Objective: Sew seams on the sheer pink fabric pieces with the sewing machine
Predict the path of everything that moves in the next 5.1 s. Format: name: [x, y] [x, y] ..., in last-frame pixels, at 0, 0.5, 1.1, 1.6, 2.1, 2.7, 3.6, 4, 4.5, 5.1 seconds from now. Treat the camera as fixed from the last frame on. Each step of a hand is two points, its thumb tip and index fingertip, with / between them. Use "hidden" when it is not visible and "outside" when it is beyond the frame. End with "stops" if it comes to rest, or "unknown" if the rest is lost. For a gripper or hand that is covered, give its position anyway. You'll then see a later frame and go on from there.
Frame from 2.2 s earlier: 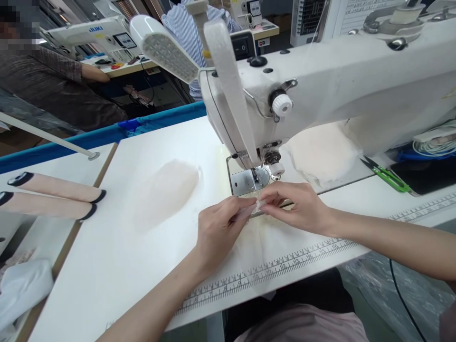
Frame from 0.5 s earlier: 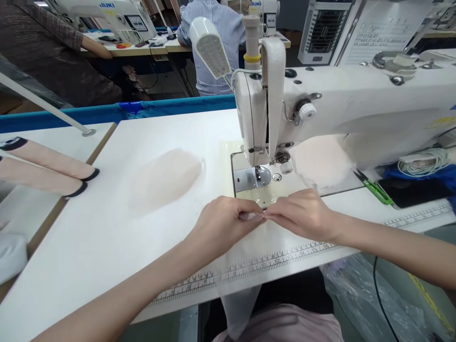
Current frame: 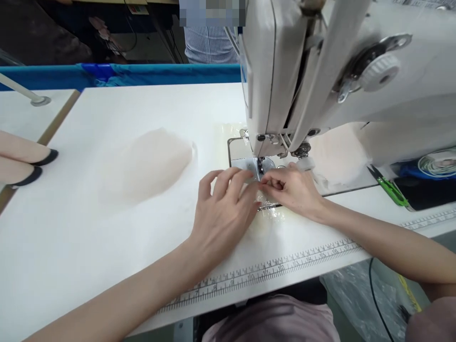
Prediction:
sheer pink fabric piece: [261, 207] [263, 201] [263, 195] [263, 193] [265, 194] [265, 193] [265, 189] [265, 189] [265, 195] [262, 179]
left hand: [253, 196]/[259, 183] [252, 206]/[269, 194] [263, 208]/[267, 188] [266, 207]/[264, 186] [267, 205]/[264, 186] [266, 200]/[265, 180] [268, 199]/[269, 179] [266, 196]/[267, 176] [242, 209]/[254, 212] [269, 181]/[254, 197]
right hand: [263, 184]/[264, 190] [264, 181]/[266, 189] [270, 174]/[270, 167] [263, 172]/[265, 175] [279, 177]/[277, 177] [272, 189]/[270, 177] [273, 185]/[273, 181] [277, 183]/[273, 179] [276, 194]/[270, 194] [276, 173]/[269, 174]

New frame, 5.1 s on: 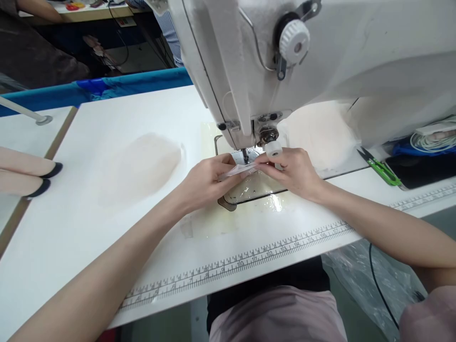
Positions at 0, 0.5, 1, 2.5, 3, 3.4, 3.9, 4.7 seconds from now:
sheer pink fabric piece: [244, 171] [251, 181] [249, 179] [247, 175] [246, 172] [246, 171] [243, 171] [247, 175]
left hand: [249, 172]/[238, 190] [247, 197]/[254, 187] [244, 194]/[254, 182] [239, 185]/[252, 173] [239, 181]/[250, 170] [238, 181]/[251, 169] [233, 178]/[233, 173] [232, 182]/[249, 173]
right hand: [258, 164]/[252, 166] [261, 179]/[261, 187] [260, 176]/[260, 184] [264, 170]/[253, 170] [266, 167]/[252, 165] [267, 167]/[252, 164] [269, 169]/[259, 178] [255, 177]/[255, 170]

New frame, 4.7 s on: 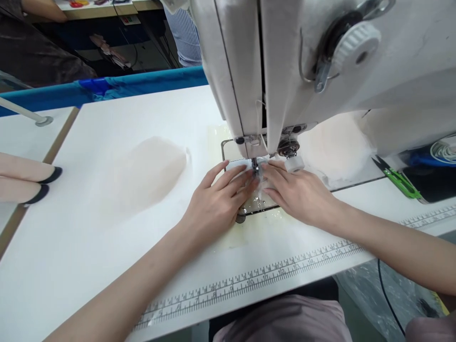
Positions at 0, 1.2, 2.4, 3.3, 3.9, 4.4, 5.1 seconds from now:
sheer pink fabric piece: [258, 184] [258, 184] [257, 181] [257, 182] [255, 179] [261, 202] [227, 314]
left hand: [242, 192]/[260, 182] [247, 195]/[263, 179] [248, 192]/[259, 179] [247, 189]/[257, 174] [245, 182]/[251, 164] [254, 200]/[260, 192] [171, 311]/[190, 263]
right hand: [266, 187]/[266, 178] [270, 198]/[263, 185] [275, 179]/[268, 186] [265, 191]/[264, 184] [266, 187]/[262, 175] [270, 212]/[261, 203] [231, 234]/[209, 267]

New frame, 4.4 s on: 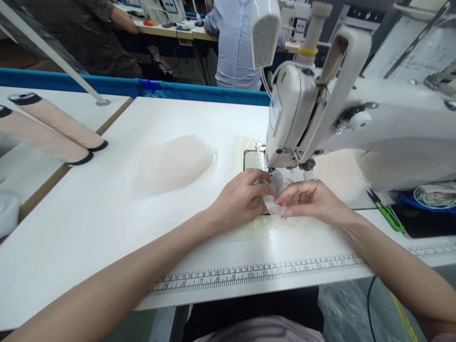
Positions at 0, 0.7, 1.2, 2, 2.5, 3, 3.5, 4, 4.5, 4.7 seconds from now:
sheer pink fabric piece: [272, 203] [248, 271] [173, 241] [176, 166] stops
sheer pink fabric piece: hidden hidden hidden hidden [339, 174] [343, 172] [365, 201] [369, 274] [291, 265] [286, 255]
left hand: [268, 200]/[273, 195] [221, 248]/[234, 223] [140, 203]/[142, 213] [169, 137]/[174, 136] unknown
right hand: [282, 210]/[274, 202] [264, 209]/[242, 231] [197, 215]/[181, 206] [195, 167]/[198, 147] [235, 211]/[228, 199] [357, 194]/[347, 188] [365, 220]/[361, 218] [316, 235]/[340, 244] [275, 209]/[302, 234] [272, 207]/[294, 225]

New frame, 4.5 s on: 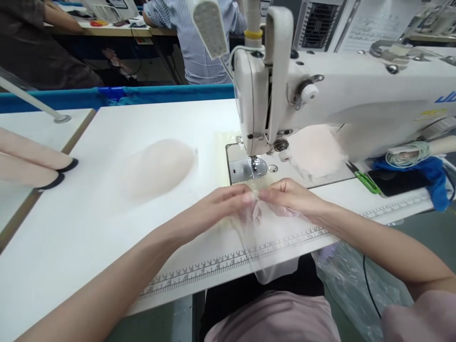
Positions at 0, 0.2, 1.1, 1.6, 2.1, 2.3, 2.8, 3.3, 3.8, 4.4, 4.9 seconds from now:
sheer pink fabric piece: [267, 233] [265, 227] [254, 197] [258, 195] [258, 196] [257, 196] [257, 196] [255, 196] [255, 204] [258, 193] [260, 189]
left hand: [257, 198]/[256, 214] [265, 199]/[254, 203] [251, 189]/[249, 192] [250, 190]/[248, 193] [250, 190]/[248, 194] [250, 190]/[249, 193] [250, 190]/[248, 194] [251, 190]/[247, 191] [255, 195]/[255, 198] [251, 194]/[256, 185] [253, 193]/[261, 186]
right hand: [255, 191]/[285, 210] [253, 191]/[278, 204] [259, 189]/[258, 185] [260, 187]/[259, 185] [259, 187]/[258, 184] [259, 188]/[258, 185] [260, 191]/[257, 188] [262, 189]/[255, 190] [265, 204]/[267, 205] [258, 181]/[256, 186] [263, 176]/[261, 175]

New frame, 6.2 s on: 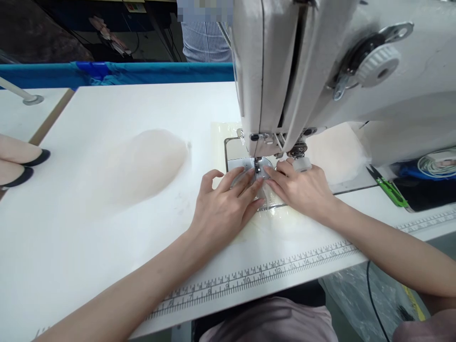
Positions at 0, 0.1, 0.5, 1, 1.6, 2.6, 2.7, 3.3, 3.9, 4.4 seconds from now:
sheer pink fabric piece: [263, 192] [264, 192] [265, 194] [267, 198] [266, 187] [262, 190] [261, 188] [260, 180] [263, 188] [260, 184]
left hand: [261, 197]/[265, 181] [260, 195]/[265, 180] [262, 206]/[260, 184] [257, 199]/[254, 201] [268, 193]/[256, 210] [250, 198]/[266, 187] [250, 193]/[266, 181] [254, 183]/[258, 182] [253, 199]/[265, 188] [254, 189]/[263, 181]
right hand: [270, 179]/[269, 169] [270, 178]/[269, 168] [274, 192]/[273, 187] [284, 203]/[288, 205] [278, 185]/[274, 191] [280, 187]/[272, 194] [277, 184]/[270, 189] [268, 179]/[266, 179] [277, 186]/[269, 191] [275, 179]/[268, 184]

